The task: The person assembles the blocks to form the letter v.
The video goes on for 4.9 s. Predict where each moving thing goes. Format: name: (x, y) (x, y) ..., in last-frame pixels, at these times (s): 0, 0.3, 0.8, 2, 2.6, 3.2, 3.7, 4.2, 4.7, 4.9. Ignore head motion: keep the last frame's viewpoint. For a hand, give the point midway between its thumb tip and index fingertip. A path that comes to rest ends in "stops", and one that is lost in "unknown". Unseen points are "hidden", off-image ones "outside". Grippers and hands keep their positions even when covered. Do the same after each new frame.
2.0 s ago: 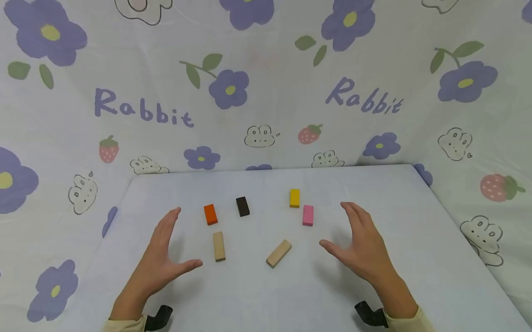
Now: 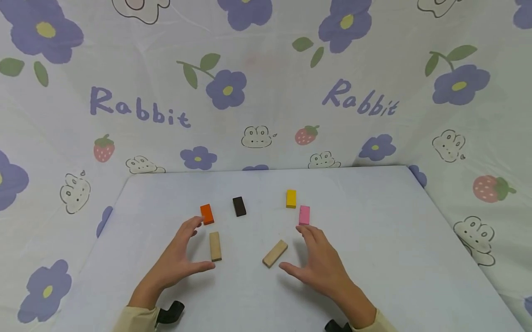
plain wooden block: (215, 246) (215, 246) (215, 246) (215, 246) (216, 246) (215, 246) (216, 246) (219, 248) (226, 249) (230, 249)
left hand: (220, 233) (223, 235) (227, 236) (225, 236) (225, 238) (227, 239) (227, 239) (230, 241) (236, 242) (239, 242)
right hand: (292, 239) (289, 242) (285, 243) (282, 248) stops

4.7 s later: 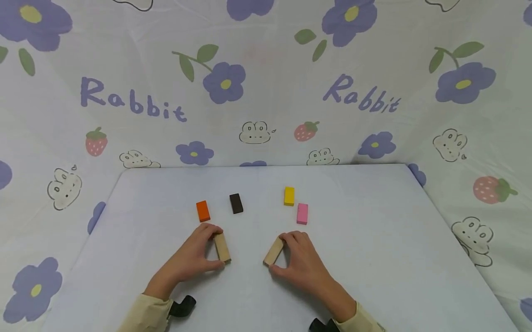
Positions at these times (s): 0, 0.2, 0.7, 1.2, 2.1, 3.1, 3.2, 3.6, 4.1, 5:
plain wooden block: (222, 247) (226, 247) (239, 249) (246, 249) (252, 250) (250, 250) (250, 250) (252, 252) (245, 246) (245, 246)
left hand: (232, 240) (236, 240) (247, 241) (253, 242) (258, 242) (257, 243) (257, 242) (259, 242) (266, 247) (275, 270)

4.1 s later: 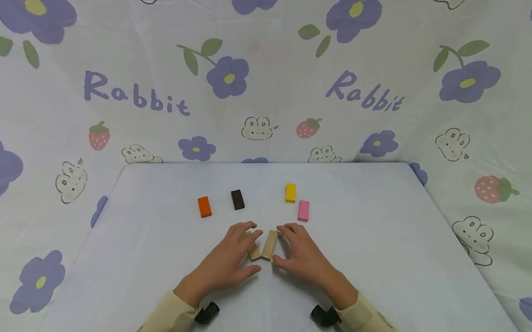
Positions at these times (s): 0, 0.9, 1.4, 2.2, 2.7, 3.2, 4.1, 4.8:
left hand: (267, 242) (275, 265) stops
right hand: (279, 235) (282, 234) (285, 229) (301, 201) (303, 201) (306, 203) stops

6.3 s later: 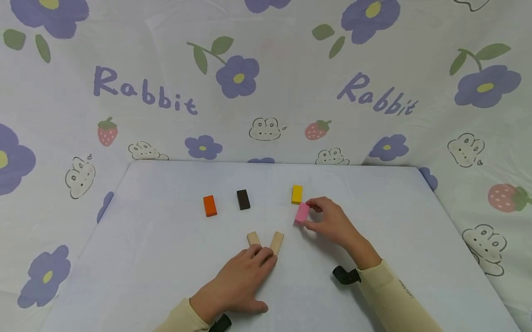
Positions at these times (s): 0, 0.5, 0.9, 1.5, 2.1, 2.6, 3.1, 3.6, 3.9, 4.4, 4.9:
pink block: (302, 214) (298, 215) (296, 215) (291, 216) (286, 218) (284, 222) stops
right hand: (306, 209) (303, 210) (301, 210) (296, 211) (292, 214) (289, 218) stops

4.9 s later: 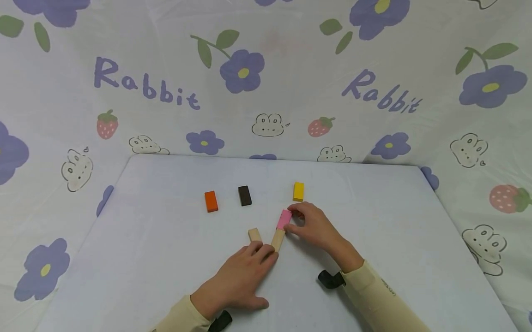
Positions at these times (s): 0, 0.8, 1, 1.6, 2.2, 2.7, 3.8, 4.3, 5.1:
right hand: (289, 214) (297, 204) (300, 199) (302, 192) stops

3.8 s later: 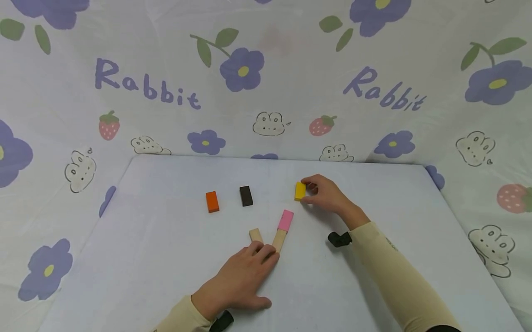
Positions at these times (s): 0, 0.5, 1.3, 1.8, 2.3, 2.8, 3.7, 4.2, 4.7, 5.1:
yellow block: (300, 192) (300, 191) (299, 192) (298, 192) (296, 193) (293, 195) (292, 200) stops
right hand: (303, 188) (304, 189) (303, 189) (302, 189) (300, 190) (297, 192) (296, 197) stops

